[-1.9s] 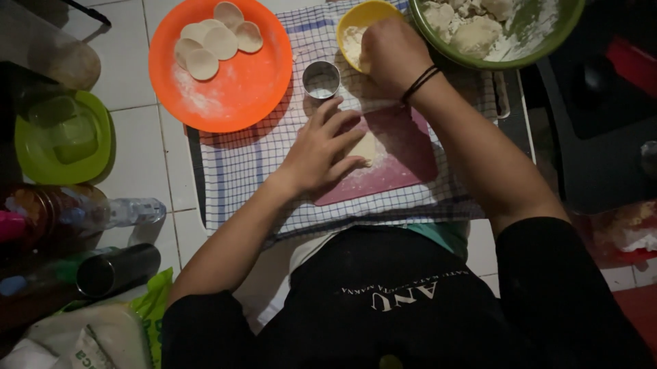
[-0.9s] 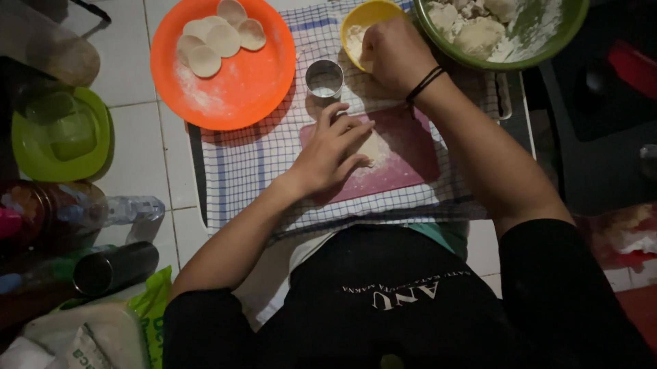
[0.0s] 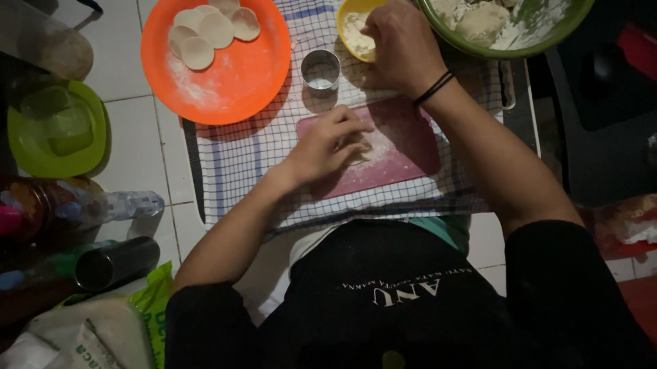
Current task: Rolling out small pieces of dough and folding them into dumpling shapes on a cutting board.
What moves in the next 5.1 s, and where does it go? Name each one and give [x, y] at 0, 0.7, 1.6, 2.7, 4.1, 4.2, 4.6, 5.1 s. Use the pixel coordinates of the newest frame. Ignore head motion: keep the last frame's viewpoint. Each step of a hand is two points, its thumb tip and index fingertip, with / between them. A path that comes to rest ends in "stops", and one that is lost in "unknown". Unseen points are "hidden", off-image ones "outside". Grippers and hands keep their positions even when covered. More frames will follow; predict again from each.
flat piece of dough: [358, 146] [328, 141] [327, 140] [363, 146] [369, 142] stops
left hand: [366, 151]/[373, 132] [333, 132]/[334, 126] [332, 126]/[336, 124] [356, 141]/[351, 136] [361, 138]/[358, 132] [360, 134]/[357, 131] [360, 140]/[359, 131] [362, 140]/[360, 135]
right hand: [370, 31]/[375, 33] [381, 126]/[382, 128] [346, 212]/[353, 150] [379, 145]/[370, 136] [379, 133]/[377, 133] stops

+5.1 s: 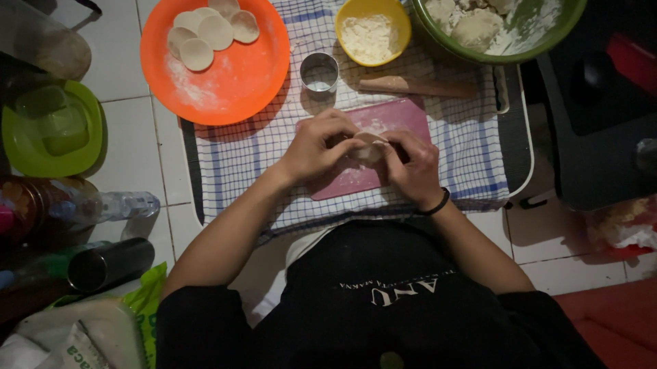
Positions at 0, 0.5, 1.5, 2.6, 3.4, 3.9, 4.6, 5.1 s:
left hand: [361, 144]/[359, 139] [359, 146]/[360, 141] [360, 148]/[356, 149] [361, 149]/[361, 147] [360, 129]/[357, 121] [360, 136]/[358, 131] [358, 170]/[355, 139] [357, 169]/[353, 137]
right hand: [380, 140]/[378, 139] [384, 145]/[372, 146] [376, 148]/[368, 151] [378, 151]/[368, 150] [372, 134]/[377, 125] [359, 151]/[356, 142] [373, 156]/[362, 145] [371, 162]/[364, 146]

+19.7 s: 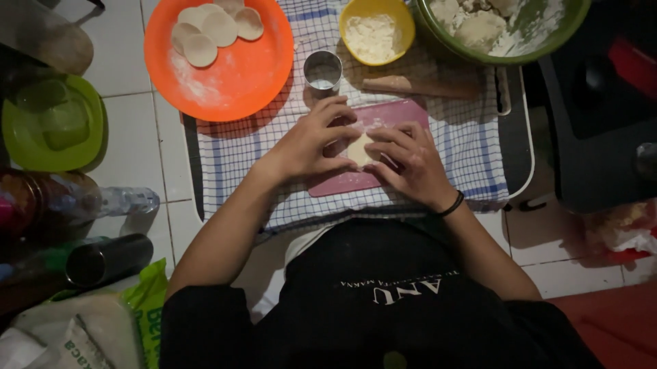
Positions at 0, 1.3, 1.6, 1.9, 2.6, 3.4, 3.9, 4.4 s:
flat piece of dough: [360, 151] [367, 147] [372, 145] [372, 144] [362, 145] stops
wooden rolling pin: [420, 87] [420, 87] [422, 85] [419, 85] [371, 148] [363, 145] [363, 148] [367, 151]
left hand: [356, 169]/[358, 135] [365, 171]/[366, 140] [375, 168]/[376, 145] [379, 161]/[379, 136] [360, 168]/[353, 133] [363, 165]/[344, 125] [359, 172]/[344, 131] [361, 192]/[348, 150]
right hand: [370, 161]/[367, 148] [434, 102]/[437, 90] [439, 113]/[437, 87] [437, 112]/[428, 80] [383, 156]/[373, 136] [375, 139]/[381, 108] [378, 146]/[383, 112] [377, 173]/[385, 133]

